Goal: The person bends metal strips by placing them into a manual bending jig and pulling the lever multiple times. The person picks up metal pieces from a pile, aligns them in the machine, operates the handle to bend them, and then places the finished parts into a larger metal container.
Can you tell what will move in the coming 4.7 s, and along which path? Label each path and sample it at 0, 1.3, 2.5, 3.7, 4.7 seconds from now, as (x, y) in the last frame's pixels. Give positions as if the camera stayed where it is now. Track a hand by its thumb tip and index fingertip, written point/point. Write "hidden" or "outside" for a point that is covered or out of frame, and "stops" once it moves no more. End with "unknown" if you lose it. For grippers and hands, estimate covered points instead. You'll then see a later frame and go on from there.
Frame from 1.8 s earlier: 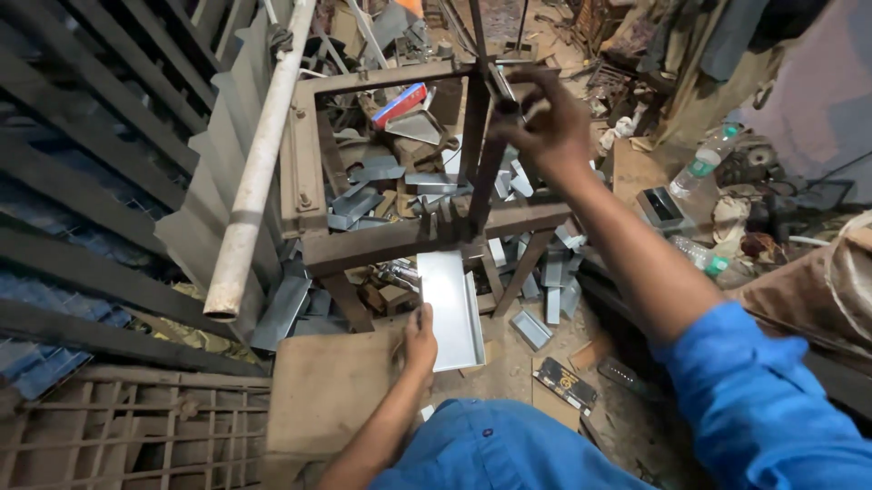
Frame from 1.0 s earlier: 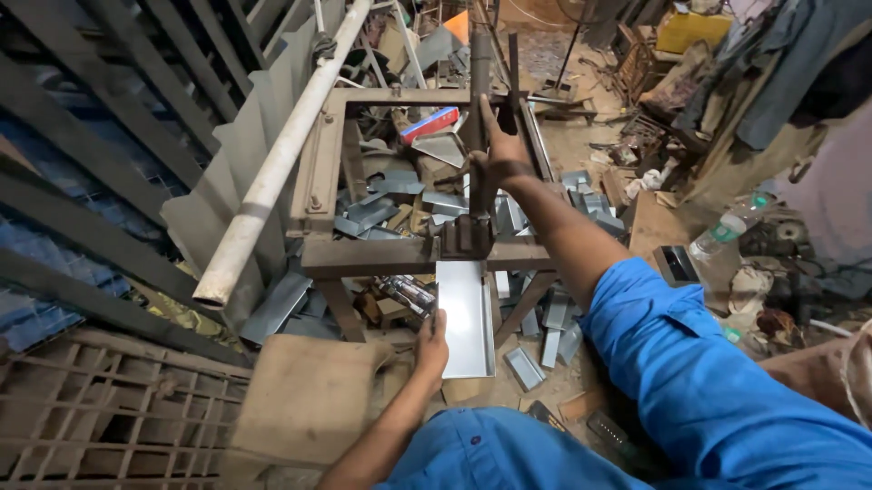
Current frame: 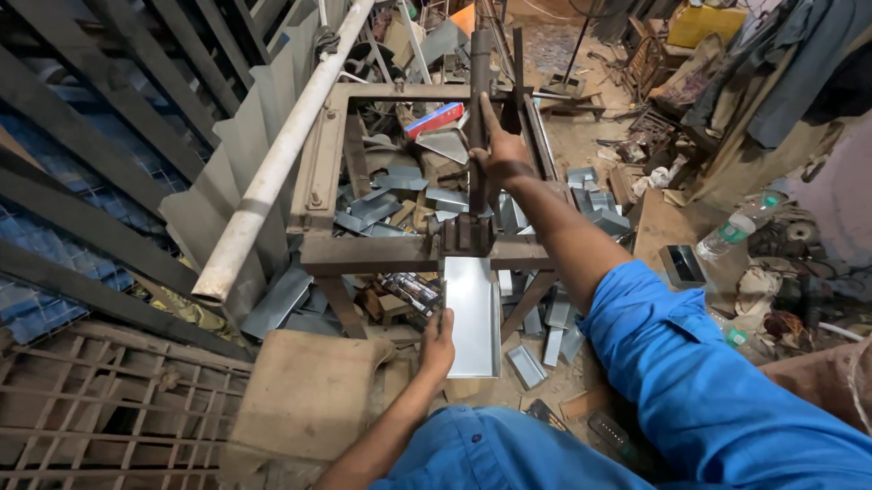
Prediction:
galvanized sheet metal tray: (471, 317) (464, 311) (463, 300) stops
rusty steel pipe lever of bending jig: (480, 124) (476, 124) (477, 126) (481, 149) (478, 150)
left hand: (448, 312)/(447, 309) (441, 307)/(440, 304) (444, 292)/(436, 284) (441, 286)/(433, 280) (441, 290)/(440, 289)
right hand: (472, 154)/(487, 92) (469, 155)/(483, 95) (472, 159)/(488, 99) (474, 187)/(485, 150) (465, 93)/(482, 48)

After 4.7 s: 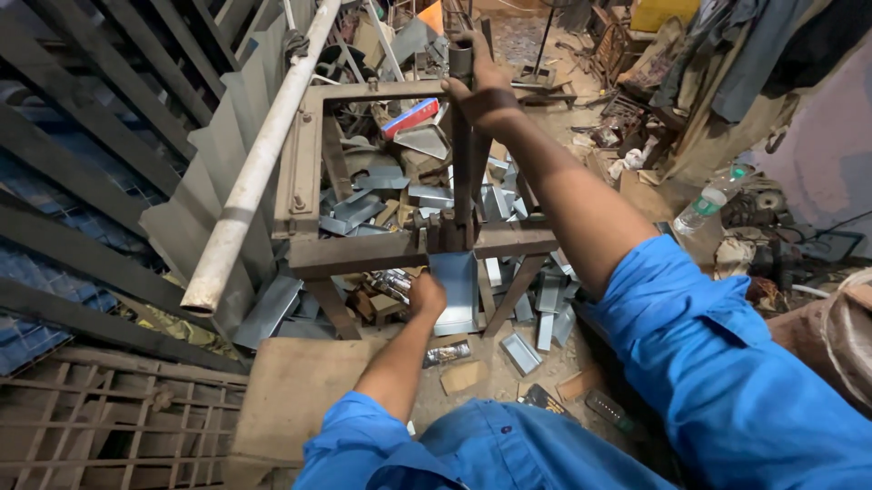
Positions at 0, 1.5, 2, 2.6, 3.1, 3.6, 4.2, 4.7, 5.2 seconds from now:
galvanized sheet metal tray: (454, 290) (461, 314) (461, 314) (457, 300) (455, 294) (457, 291) (455, 279) stops
rusty steel pipe lever of bending jig: (462, 139) (483, 228) (487, 281) (480, 265) (474, 196) (475, 186) (469, 159) stops
left hand: (435, 282)/(433, 281) (500, 221)/(501, 205) (507, 281)/(511, 260) (510, 278)/(512, 280) (493, 145)/(499, 173) (491, 108)/(499, 140) (472, 63)/(479, 80) (480, 60)/(489, 83) (476, 54)/(483, 86)
right hand: (445, 83)/(459, 36) (509, 242)/(489, 207) (507, 282)/(488, 279) (446, 344)/(460, 295) (447, 318)/(439, 305) (453, 316)/(449, 308) (453, 303)/(452, 294) (447, 299)/(444, 292) (445, 302)/(446, 292)

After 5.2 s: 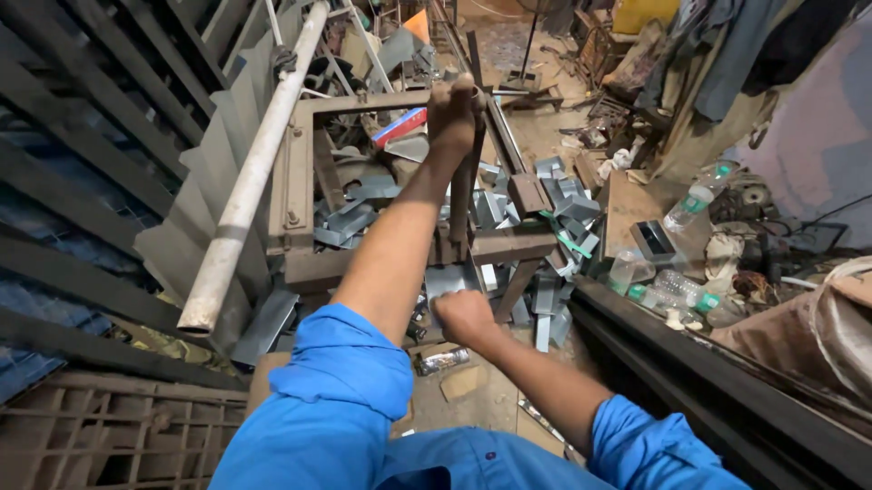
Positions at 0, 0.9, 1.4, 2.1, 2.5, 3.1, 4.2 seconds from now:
galvanized sheet metal tray: (454, 289) (451, 287) (448, 283) (454, 294) (512, 316) (508, 241) (498, 269)
rusty steel pipe lever of bending jig: (462, 169) (460, 171) (459, 161) (460, 163) (476, 240) (487, 313) (487, 313)
left hand: (467, 70)/(476, 101) (462, 76)/(473, 102) (459, 65)/(472, 93) (457, 62)/(471, 90) (499, 227)/(498, 238) (504, 285)/(479, 256) (445, 309)/(419, 256)
right hand: (447, 314)/(448, 304) (451, 320)/(452, 311) (455, 323)/(454, 311) (456, 336)/(451, 321) (499, 367)/(505, 347) (514, 316)/(511, 310) (537, 302)/(558, 255)

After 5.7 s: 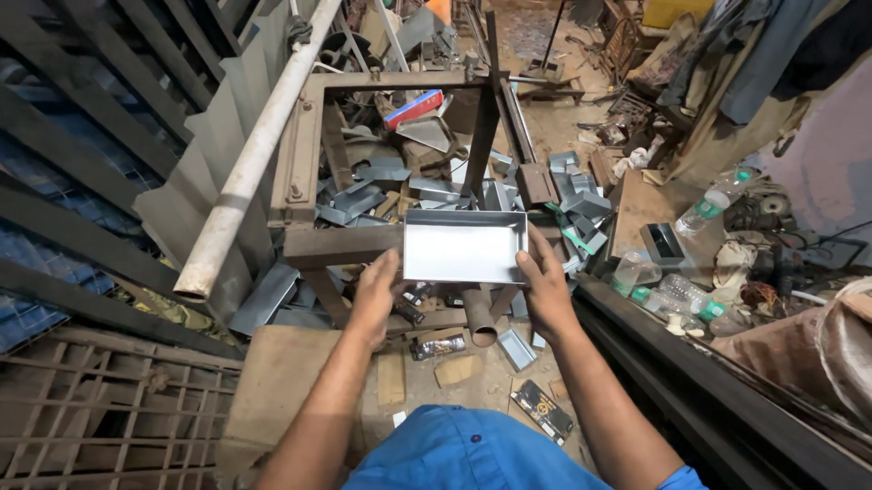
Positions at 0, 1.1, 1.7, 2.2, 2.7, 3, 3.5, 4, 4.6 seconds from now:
galvanized sheet metal tray: (465, 246) (478, 255) (488, 268) (540, 367) (576, 372) (594, 374) (582, 357) (602, 364) (490, 269)
rusty steel pipe lever of bending jig: (477, 299) (477, 299) (477, 299) (463, 274) (470, 267) (476, 264) (477, 269) (474, 274) (471, 308)
left hand: (391, 253)/(403, 247) (427, 253)/(418, 227) (435, 261)/(425, 235) (502, 313)/(504, 311) (503, 311)/(493, 327) (502, 306)/(496, 326) (501, 300)/(497, 313) (495, 299)/(491, 320) (455, 288)/(424, 232)
right hand: (519, 254)/(522, 225) (550, 254)/(508, 251) (546, 277)/(520, 262) (584, 384)/(584, 364) (580, 468)/(586, 434) (604, 371)/(604, 351) (587, 361)/(597, 315) (611, 359)/(604, 328) (552, 286)/(532, 254)

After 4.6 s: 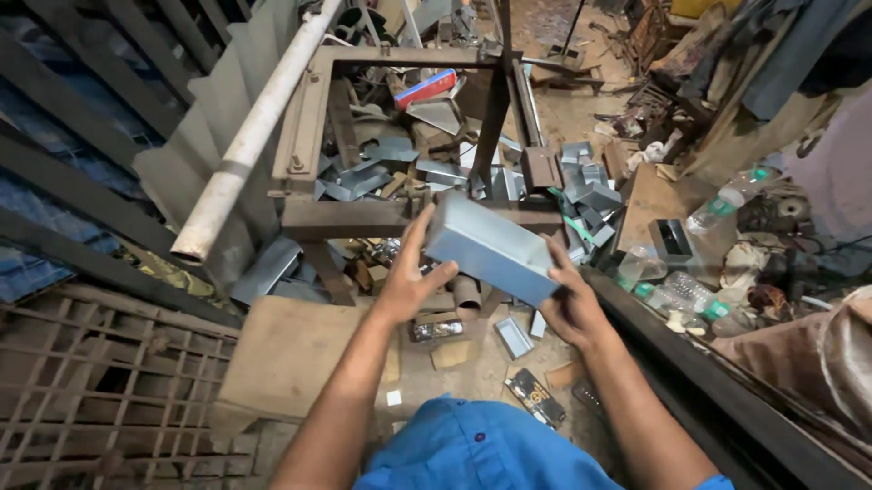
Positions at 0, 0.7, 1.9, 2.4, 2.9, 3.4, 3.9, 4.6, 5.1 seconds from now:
galvanized sheet metal tray: (492, 248) (448, 242) (458, 231) (467, 239) (467, 237) (460, 234) (463, 236) (459, 233) (457, 249)
left hand: (455, 262)/(429, 205) (374, 237)/(404, 229) (387, 213)/(392, 203) (407, 211)/(417, 212) (405, 220)/(411, 217) (410, 240)/(398, 204) (415, 244)/(402, 199) (394, 230)/(408, 211) (388, 231)/(404, 229)
right hand: (554, 269)/(538, 238) (500, 260)/(511, 224) (531, 222)/(505, 226) (539, 220)/(501, 226) (528, 235)/(508, 217) (513, 247)/(524, 205) (523, 235)/(531, 203) (535, 242)/(532, 209) (531, 256)/(516, 235)

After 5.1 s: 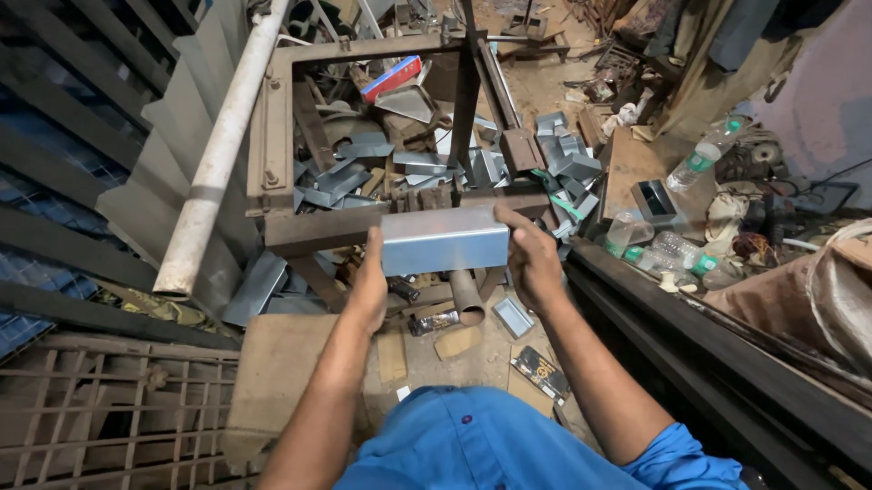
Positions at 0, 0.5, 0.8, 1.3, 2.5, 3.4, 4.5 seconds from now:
galvanized sheet metal tray: (444, 240) (446, 219) (449, 222) (444, 235) (465, 229) (550, 383) hidden
rusty steel pipe lever of bending jig: (462, 279) (462, 279) (462, 279) (462, 279) (462, 279) (460, 233) (461, 246)
left hand: (372, 232)/(387, 226) (397, 244)/(386, 205) (410, 269)/(377, 203) (402, 265)/(378, 206) (430, 244)/(411, 198) (488, 279)/(481, 289) (481, 280)/(480, 294)
right hand: (519, 235)/(502, 217) (507, 222)/(506, 195) (503, 244)/(510, 189) (498, 261)/(504, 207) (511, 256)/(511, 202) (546, 398)/(551, 359) (566, 346)/(572, 326)

